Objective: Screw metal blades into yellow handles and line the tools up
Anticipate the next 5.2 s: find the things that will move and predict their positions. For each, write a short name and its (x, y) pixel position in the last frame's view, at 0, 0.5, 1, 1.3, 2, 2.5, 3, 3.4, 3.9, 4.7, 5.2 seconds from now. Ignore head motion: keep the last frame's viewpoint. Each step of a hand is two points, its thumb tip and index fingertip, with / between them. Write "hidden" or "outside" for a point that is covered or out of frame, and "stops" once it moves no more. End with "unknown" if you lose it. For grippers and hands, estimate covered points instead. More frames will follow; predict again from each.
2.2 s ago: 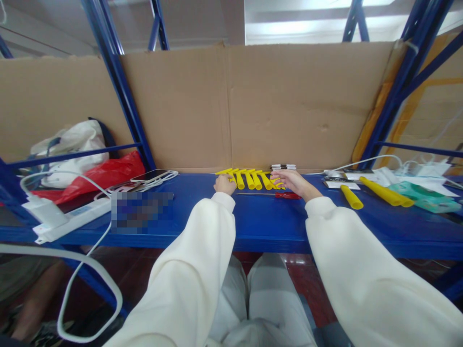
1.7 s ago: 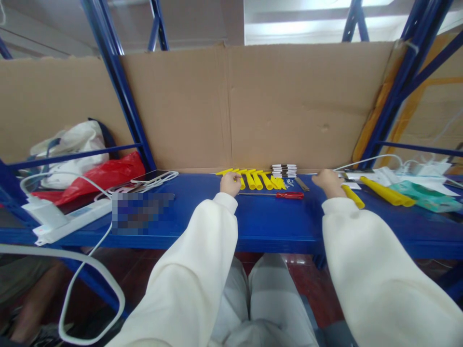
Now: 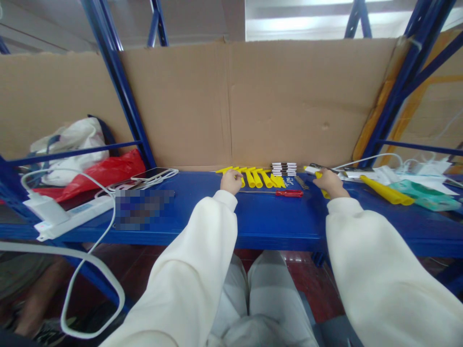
yellow-handled scraper: (323, 185) (289, 168) (276, 176) (276, 176) (276, 175) (273, 178) (273, 185) (273, 187) (255, 176) (235, 181) (238, 184)
black and white blade sleeve: (315, 170) (283, 154) (267, 166) (267, 166) (266, 168) (264, 167) (261, 171) (263, 172) (259, 172) (282, 167) (286, 168)
left hand: (236, 177)/(244, 177) (242, 178)/(246, 171) (255, 174)/(251, 172) (262, 178)/(260, 172) (268, 180)/(262, 169) (271, 177)/(273, 175) (259, 167)/(260, 169) (257, 165)/(257, 167) (241, 161)/(246, 163) (235, 168)/(229, 165) (235, 169)/(234, 163)
right hand: (314, 181)/(317, 174) (290, 174)/(283, 160) (277, 180)/(269, 170) (276, 180)/(269, 168) (274, 179)/(269, 165) (272, 181)/(265, 166) (270, 177)/(266, 168) (272, 173)/(272, 168) (270, 175)/(275, 178) (292, 164)/(298, 164) (296, 161)/(302, 164)

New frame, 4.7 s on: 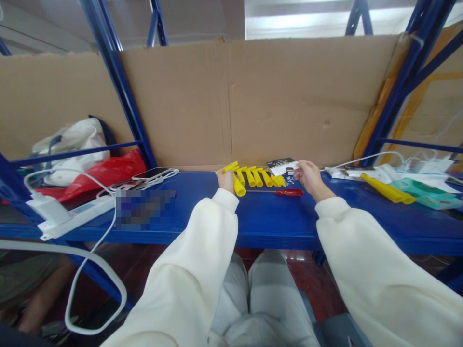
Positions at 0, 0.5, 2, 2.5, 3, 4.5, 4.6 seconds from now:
yellow-handled scraper: (236, 180) (239, 183) (243, 185) (243, 186) (243, 195) hidden hidden
left hand: (235, 167)/(230, 165) (236, 168)/(234, 163) (240, 169)/(239, 165) (240, 169)/(240, 165) (251, 171)/(251, 172) unknown

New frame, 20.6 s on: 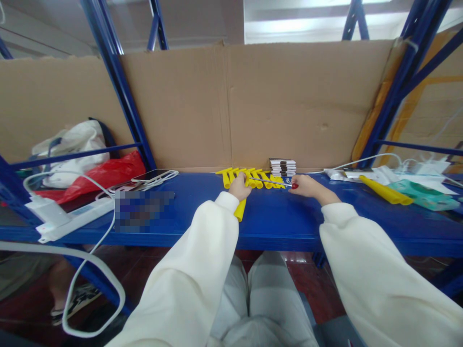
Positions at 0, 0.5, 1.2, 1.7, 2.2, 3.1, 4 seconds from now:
red-handled screwdriver: (285, 184) (285, 184) (285, 183) (282, 193) (278, 196) stops
left hand: (247, 187)/(248, 180) (247, 187)/(249, 180) (248, 187)/(249, 179) (248, 185)/(249, 178) (256, 187)/(259, 178) (263, 191)/(266, 183) (258, 189)/(260, 180)
right hand: (291, 191)/(292, 189) (292, 190)/(292, 189) (294, 188)/(294, 186) (292, 196)/(289, 193) (271, 191)/(273, 188) (268, 182)/(267, 185) (293, 177)/(292, 181)

